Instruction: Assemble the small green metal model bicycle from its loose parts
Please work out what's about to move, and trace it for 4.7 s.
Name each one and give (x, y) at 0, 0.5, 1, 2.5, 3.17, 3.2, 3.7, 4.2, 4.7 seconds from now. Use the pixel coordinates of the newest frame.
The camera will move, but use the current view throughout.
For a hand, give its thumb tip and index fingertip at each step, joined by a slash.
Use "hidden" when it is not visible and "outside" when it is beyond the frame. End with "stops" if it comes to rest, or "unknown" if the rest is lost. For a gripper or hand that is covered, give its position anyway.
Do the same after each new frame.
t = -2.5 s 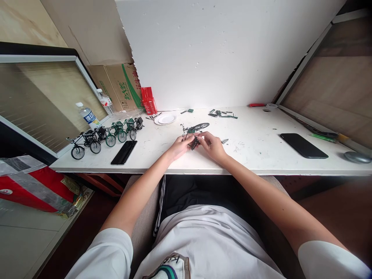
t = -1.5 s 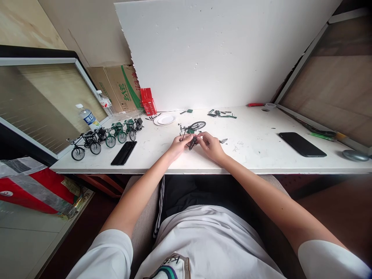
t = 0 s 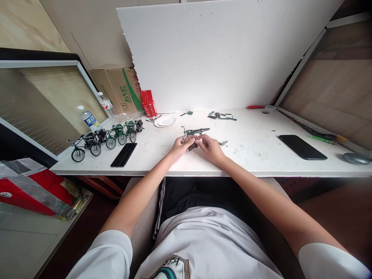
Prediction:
left hand: (195, 139)/(196, 137) (195, 139)/(195, 137) (192, 141)/(194, 139) (196, 137)/(193, 133) (194, 136)/(192, 134) (194, 136)/(192, 134) (192, 136)/(189, 134) stops

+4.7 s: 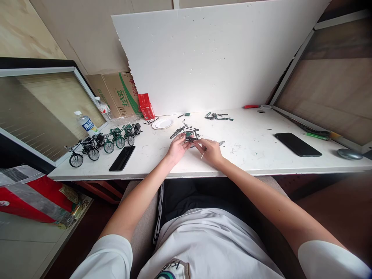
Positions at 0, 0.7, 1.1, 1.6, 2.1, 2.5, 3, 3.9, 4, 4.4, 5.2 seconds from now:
small silver screwdriver: (203, 155) (202, 154) (202, 154) (208, 134) (210, 141) (209, 143) hidden hidden hidden hidden hidden
left hand: (187, 136)/(186, 136) (190, 137)/(189, 137) (189, 137)/(187, 137) (181, 132)/(180, 136) (184, 134)/(182, 137) (183, 134)/(181, 136) (186, 136)/(183, 136) (192, 139)/(186, 139) (193, 141)/(186, 139) (195, 144)/(189, 142) (195, 144)/(190, 141)
right hand: (194, 144)/(195, 145) (194, 142)/(195, 143) (193, 144)/(194, 144) (210, 132)/(212, 136) (211, 138)/(211, 140) (219, 133)/(213, 131) (198, 133)/(198, 133) (196, 132)/(195, 132) (193, 136)/(194, 135) (190, 141)/(191, 140) (190, 140)/(192, 140)

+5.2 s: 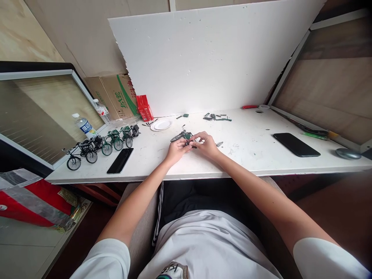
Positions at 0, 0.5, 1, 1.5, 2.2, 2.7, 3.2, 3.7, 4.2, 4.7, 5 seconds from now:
left hand: (193, 145)/(188, 142) (190, 143)/(188, 142) (189, 142)/(186, 141) (188, 141)/(185, 141) (186, 140)/(184, 140) (186, 139)/(183, 139) (186, 140)/(183, 140) (186, 140)/(184, 140) (187, 140)/(184, 140) stops
right hand: (188, 141)/(190, 141) (188, 143)/(188, 143) (190, 144)/(190, 138) (219, 150)/(218, 148) (205, 138)/(202, 139) (197, 146)/(196, 137) (196, 146)/(195, 141) (201, 143)/(197, 144) (200, 143)/(198, 146) (200, 145)/(199, 148) (200, 145)/(200, 148)

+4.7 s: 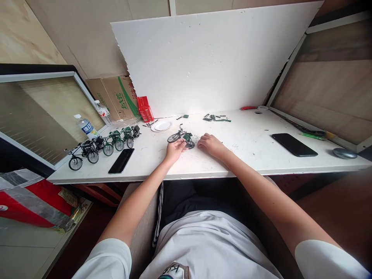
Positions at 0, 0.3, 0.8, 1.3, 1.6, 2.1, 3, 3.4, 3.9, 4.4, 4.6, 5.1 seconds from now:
right hand: (200, 145)/(199, 148) (200, 145)/(200, 148) (201, 142)/(201, 144) (192, 144)/(189, 146) stops

